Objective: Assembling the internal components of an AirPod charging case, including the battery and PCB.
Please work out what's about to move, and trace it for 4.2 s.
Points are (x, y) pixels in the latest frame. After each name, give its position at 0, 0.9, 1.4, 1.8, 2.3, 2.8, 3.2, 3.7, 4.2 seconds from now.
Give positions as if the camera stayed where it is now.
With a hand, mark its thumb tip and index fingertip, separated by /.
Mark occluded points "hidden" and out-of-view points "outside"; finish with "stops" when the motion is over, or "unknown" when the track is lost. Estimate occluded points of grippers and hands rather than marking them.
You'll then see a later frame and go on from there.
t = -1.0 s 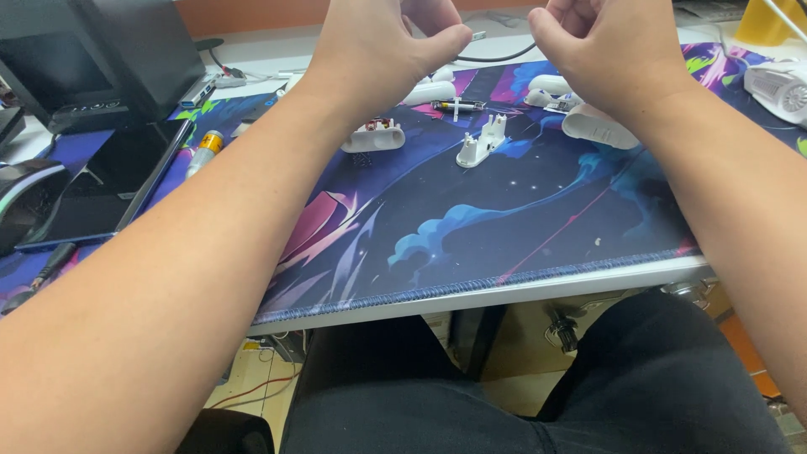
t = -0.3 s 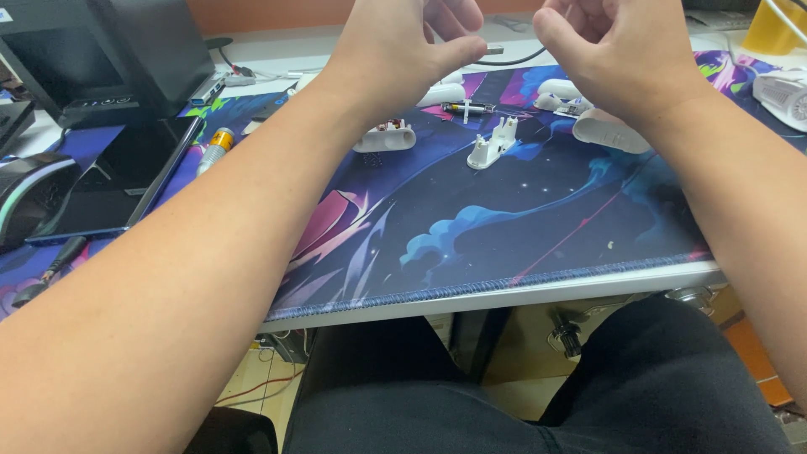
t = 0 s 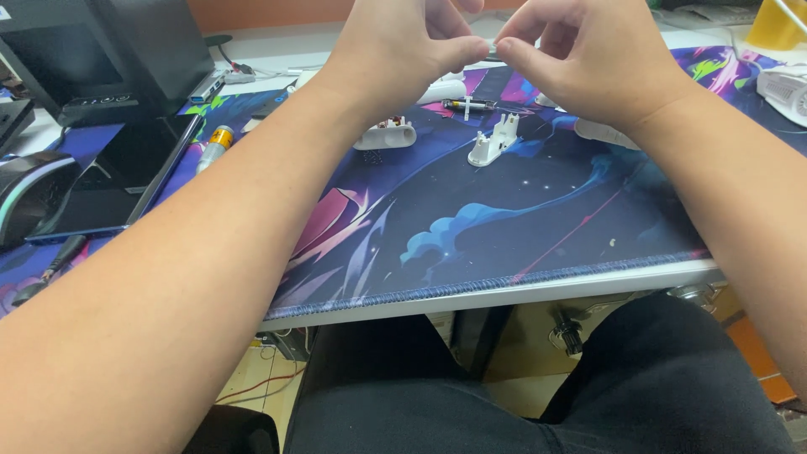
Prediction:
small dark metal bar: (492, 49) (503, 48) (484, 95) (488, 94) (488, 94) (488, 94) (488, 94) (488, 94) hidden
white plastic inner frame of the charging case: (493, 143) (493, 143) (493, 143) (493, 143) (474, 131) (484, 33) (483, 82) (483, 82) hidden
left hand: (489, 51)/(470, 26) (441, 6)/(423, 20) (426, 15)/(406, 26) (413, 4)/(390, 11) outside/(383, 2) outside/(381, 2) outside/(391, 5) (484, 31)/(498, 39) (503, 66)/(525, 75)
right hand: (500, 51)/(505, 50) (514, 50)/(522, 50) (504, 96)/(499, 93) (505, 74)/(501, 81) (480, 145)/(471, 128) (491, 44)/(497, 26) (581, 7)/(564, 12) (560, 112)/(586, 89) (566, 124)/(559, 123)

